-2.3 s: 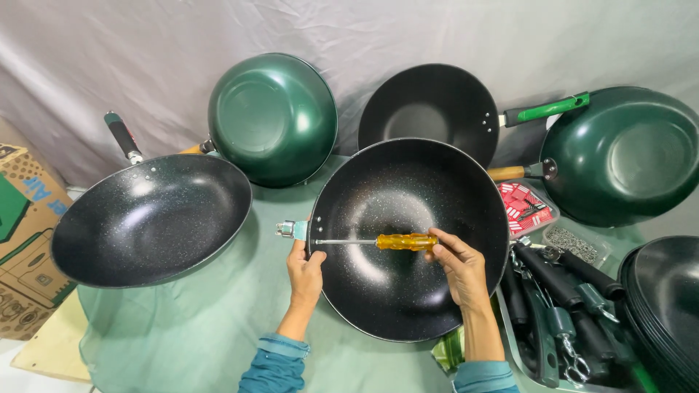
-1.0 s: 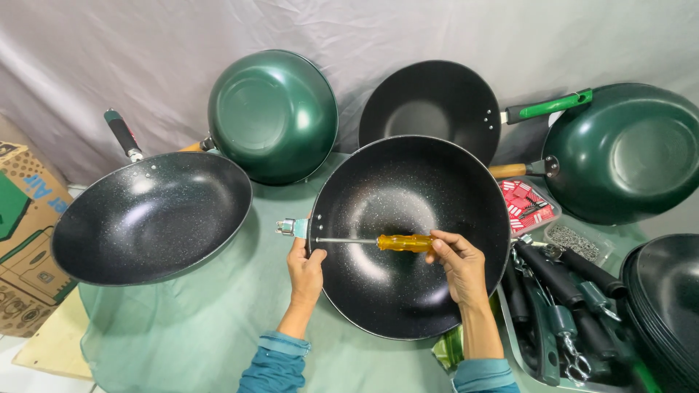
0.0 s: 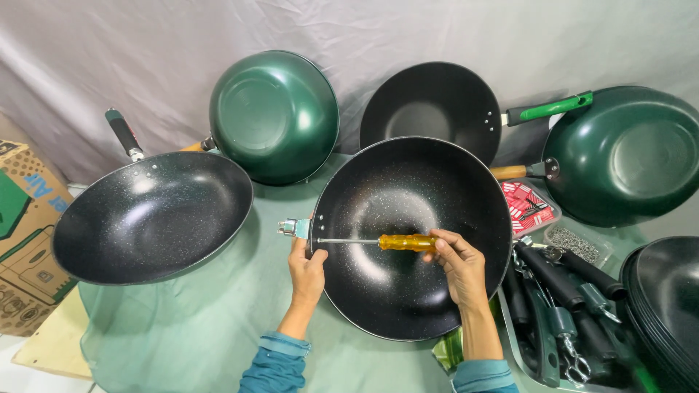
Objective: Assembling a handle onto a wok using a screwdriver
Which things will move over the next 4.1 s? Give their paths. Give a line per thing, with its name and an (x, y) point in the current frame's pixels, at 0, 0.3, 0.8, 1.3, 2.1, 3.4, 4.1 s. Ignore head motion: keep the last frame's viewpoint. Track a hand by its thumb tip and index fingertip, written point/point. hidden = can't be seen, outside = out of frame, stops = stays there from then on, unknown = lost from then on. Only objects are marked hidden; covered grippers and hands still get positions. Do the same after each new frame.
black speckled wok with handle bracket: (411, 238) (406, 236) (400, 242) (397, 253) (393, 251) (399, 251) (401, 247)
yellow-handled screwdriver: (387, 241) (382, 241) (375, 242) (372, 249) (368, 245) (374, 251) (375, 252)
left hand: (325, 253)/(316, 222) (323, 253)/(313, 222) (319, 254)/(311, 227) (316, 258)/(307, 234) (311, 254)/(304, 236) stops
right hand: (437, 240)/(433, 231) (433, 243)/(430, 231) (422, 247)/(420, 233) (416, 254)/(414, 242) (409, 250)/(408, 238) (418, 264)/(420, 244) (422, 267)/(426, 247)

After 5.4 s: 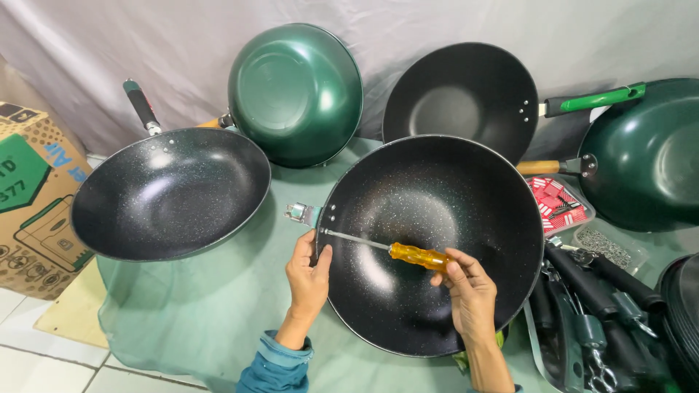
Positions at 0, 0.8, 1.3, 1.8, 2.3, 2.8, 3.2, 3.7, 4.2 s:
right hand: (450, 266)/(448, 251) (461, 262)/(454, 247) (463, 259)/(462, 232) (459, 249)/(456, 234) (453, 260)/(453, 231) (457, 255)/(454, 240) (452, 259)/(453, 234) (453, 256)/(450, 243) (449, 259)/(449, 232)

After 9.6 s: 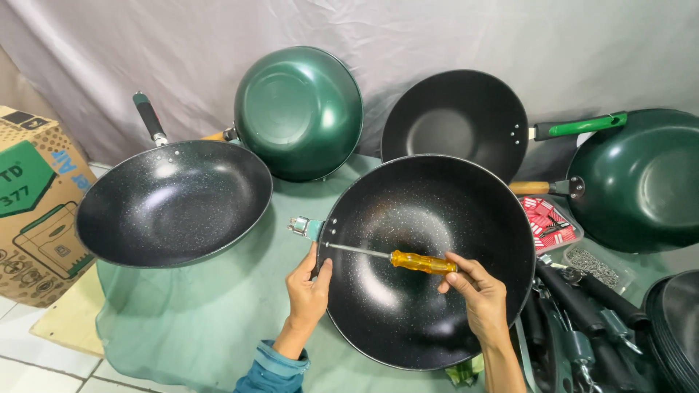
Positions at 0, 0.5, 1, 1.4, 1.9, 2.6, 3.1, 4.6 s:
black speckled wok with handle bracket: (427, 261) (425, 261) (426, 261) (424, 261) (423, 261) (418, 261) (410, 272) (409, 269)
yellow-handled screwdriver: (399, 259) (397, 258) (397, 258) (398, 259) (396, 257) (395, 259) (388, 264) (553, 355)
left hand: (328, 263)/(316, 242) (327, 262)/(315, 241) (328, 262)/(316, 242) (327, 263)/(313, 243) (327, 261)/(319, 238) (326, 262)/(319, 241) (322, 267)/(314, 243) (495, 358)/(509, 335)
right hand: (449, 276)/(449, 254) (448, 273)/(445, 251) (445, 274)/(447, 259) (449, 270)/(444, 255) (446, 271)/(441, 253) (444, 269)/(435, 260) (435, 274)/(427, 261) outside

